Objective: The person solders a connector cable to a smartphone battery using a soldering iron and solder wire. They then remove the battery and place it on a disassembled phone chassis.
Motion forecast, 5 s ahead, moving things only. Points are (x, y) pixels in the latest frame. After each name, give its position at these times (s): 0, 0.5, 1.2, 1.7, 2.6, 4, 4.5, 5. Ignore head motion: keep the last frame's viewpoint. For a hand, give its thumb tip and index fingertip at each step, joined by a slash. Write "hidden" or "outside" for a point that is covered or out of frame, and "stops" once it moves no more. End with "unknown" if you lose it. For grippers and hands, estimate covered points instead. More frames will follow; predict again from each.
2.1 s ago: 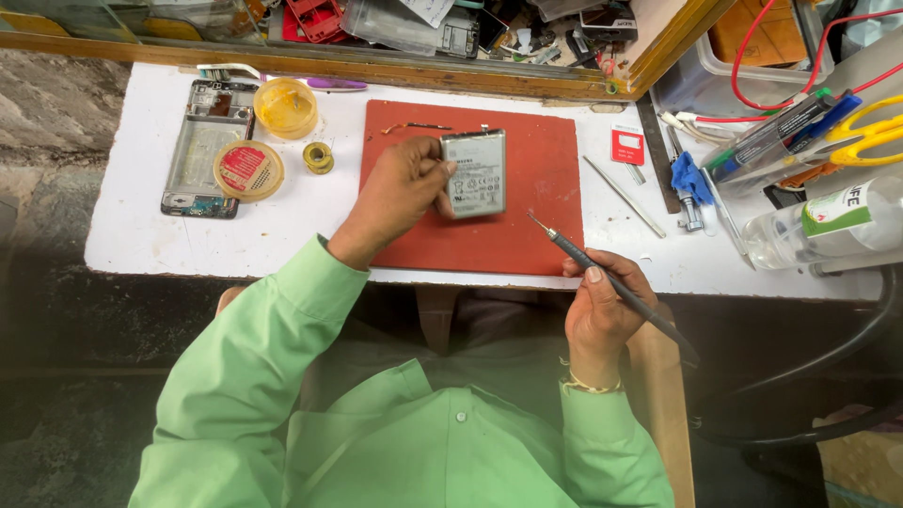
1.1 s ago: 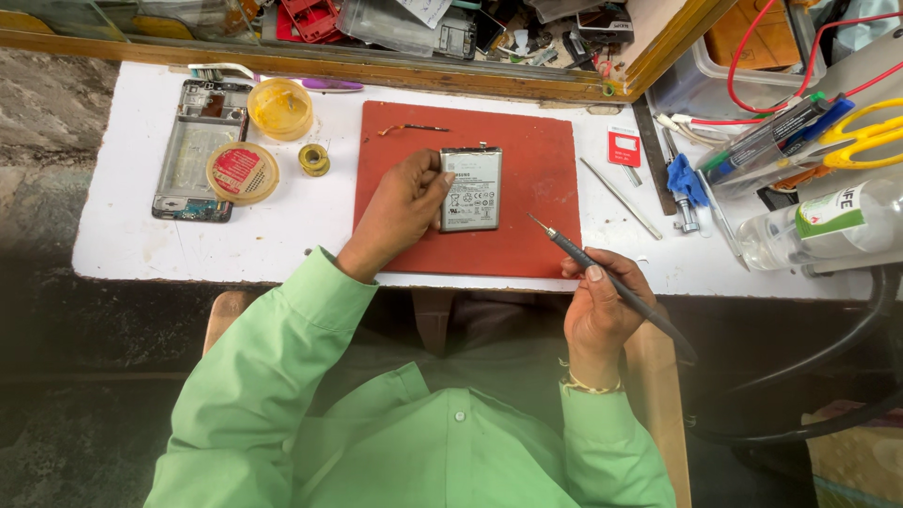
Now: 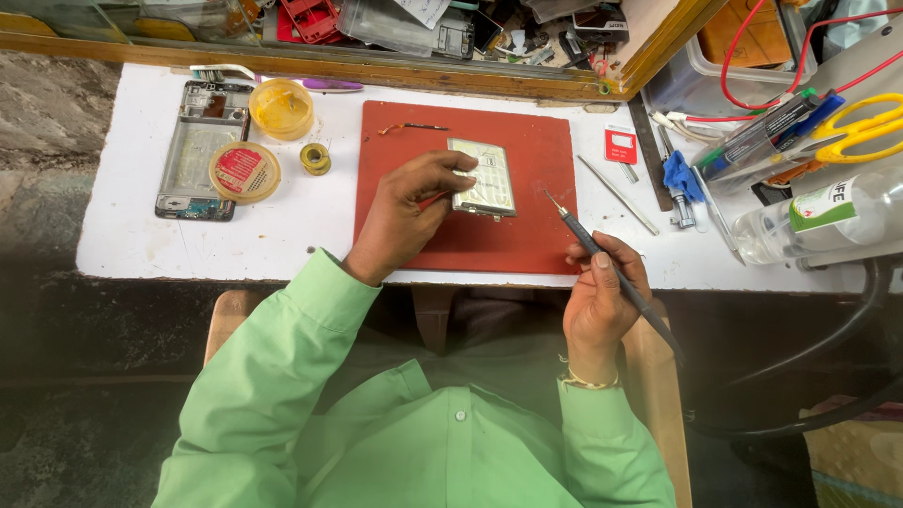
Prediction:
silver smartphone battery: (481, 178) (475, 197) (476, 198) (451, 188) (191, 144) (202, 144) stops
black soldering iron: (610, 268) (610, 268) (610, 268) (610, 267) (610, 263) (608, 259) (569, 238) (572, 240)
thin battery connector cable strip: (413, 126) (413, 126) (413, 126) (413, 126) (413, 126) (441, 146) (495, 228) (487, 224)
left hand: (452, 197)/(467, 187) (447, 221)/(465, 214) (464, 246)/(466, 232) (431, 170)/(424, 164) (188, 49)/(186, 63) (432, 143)/(424, 141) (477, 229)/(472, 237) (470, 230)/(473, 219)

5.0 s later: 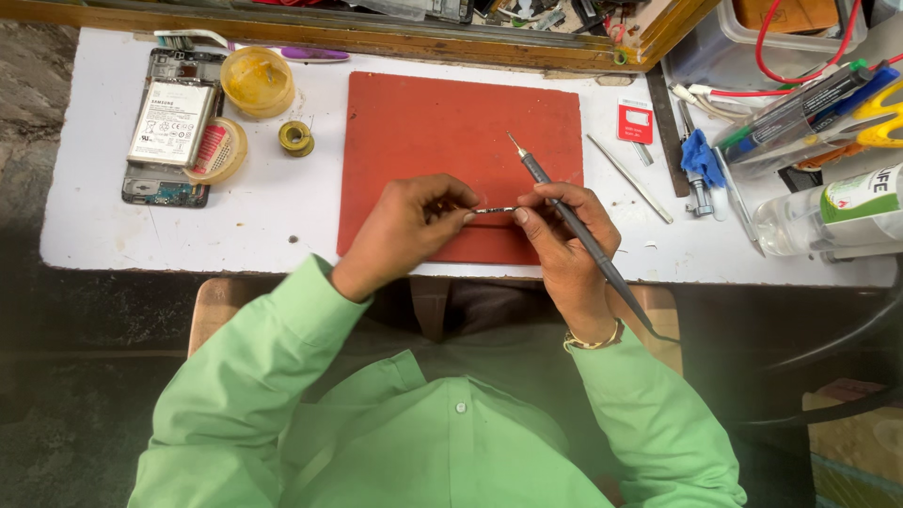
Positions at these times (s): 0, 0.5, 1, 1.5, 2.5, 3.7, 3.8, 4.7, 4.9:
black soldering iron: (577, 229) (606, 235) (553, 303) (540, 308) (541, 303) (539, 302) (541, 303) (527, 304) (520, 303)
left hand: (468, 216)/(471, 205) (464, 217)/(463, 212) (464, 219)/(462, 216) (464, 220)/(462, 222) unknown
right hand: (523, 212)/(539, 188) (584, 212)/(588, 188) (528, 271)/(537, 259) (512, 270)/(523, 256) (515, 266)/(528, 254) (512, 265)/(525, 253) (514, 264)/(527, 252) (500, 268)/(513, 256) (491, 267)/(504, 255)

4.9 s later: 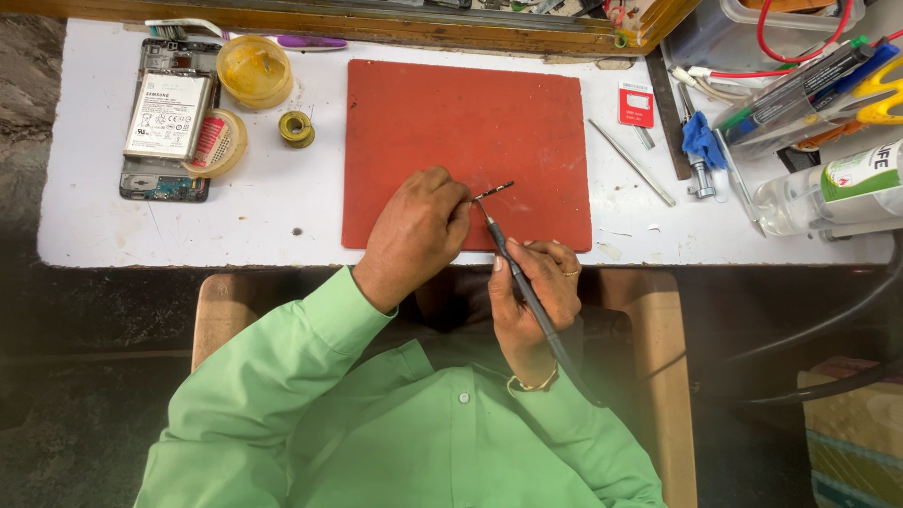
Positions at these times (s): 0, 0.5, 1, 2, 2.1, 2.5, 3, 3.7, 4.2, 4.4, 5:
black soldering iron: (526, 289) (526, 290) (521, 289) (516, 290) (517, 289) (517, 289) (521, 288) (530, 289) (529, 289) (544, 289) (564, 233)
right hand: (496, 254)/(509, 242) (496, 253)/(509, 240) (496, 253)/(508, 241) (494, 257)/(502, 242) (494, 256)/(503, 243) (495, 255)/(504, 242) (496, 254)/(506, 241) (499, 253)/(512, 240) (501, 251)/(511, 238) (516, 251)/(526, 237) (515, 195)/(528, 176)

